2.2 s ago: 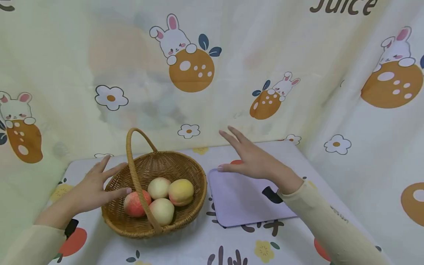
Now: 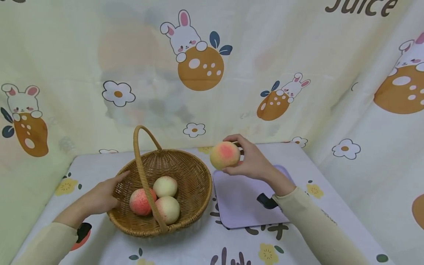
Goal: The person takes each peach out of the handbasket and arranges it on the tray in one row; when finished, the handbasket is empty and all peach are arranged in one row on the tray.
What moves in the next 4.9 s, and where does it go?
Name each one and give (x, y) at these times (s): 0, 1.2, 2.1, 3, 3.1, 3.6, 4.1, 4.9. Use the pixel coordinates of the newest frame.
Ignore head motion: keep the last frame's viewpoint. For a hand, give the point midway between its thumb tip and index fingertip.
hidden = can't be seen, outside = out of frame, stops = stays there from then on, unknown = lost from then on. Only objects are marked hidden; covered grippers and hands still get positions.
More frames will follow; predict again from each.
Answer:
yellow peach with red blush: (225, 156) (229, 188) stops
cream and pink peach: (167, 211) (167, 211) (167, 211) (168, 198) (169, 194) (190, 167) (227, 159) (253, 185)
right hand: (230, 156) (226, 169) (173, 206) (175, 196) (176, 191) (197, 162) (233, 155) (257, 181)

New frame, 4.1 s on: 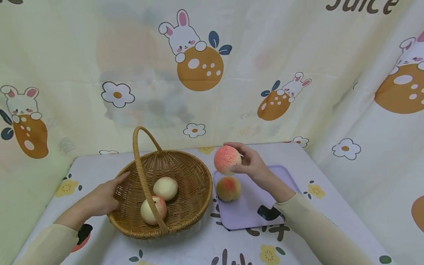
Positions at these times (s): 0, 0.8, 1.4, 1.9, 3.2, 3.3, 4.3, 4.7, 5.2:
cream and pink peach: (227, 160) (254, 186) (251, 188) stops
red and cream peach: (153, 210) (153, 210) (153, 210) (153, 210) (163, 209) (165, 208) (183, 186) (229, 169) (268, 166)
right hand: (234, 155) (257, 181) (255, 184) (221, 164) (169, 213) (171, 212) (187, 185) (232, 167) (271, 163)

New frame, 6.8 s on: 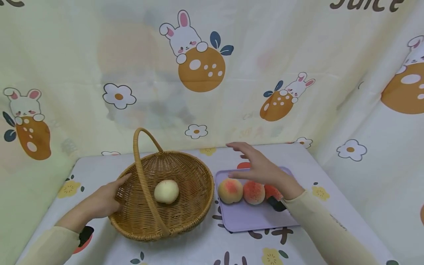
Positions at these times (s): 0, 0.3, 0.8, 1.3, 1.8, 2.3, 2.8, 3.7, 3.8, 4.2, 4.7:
pale peach with pink blush: (166, 191) (166, 191) (166, 191) (166, 198) (166, 205) (168, 209) (169, 214) (203, 176) (216, 173) (264, 170) (294, 179)
right hand: (234, 160) (196, 164) (176, 184) (176, 197) (176, 204) (174, 208) (175, 212) (210, 175) (222, 171) (268, 168) (296, 176)

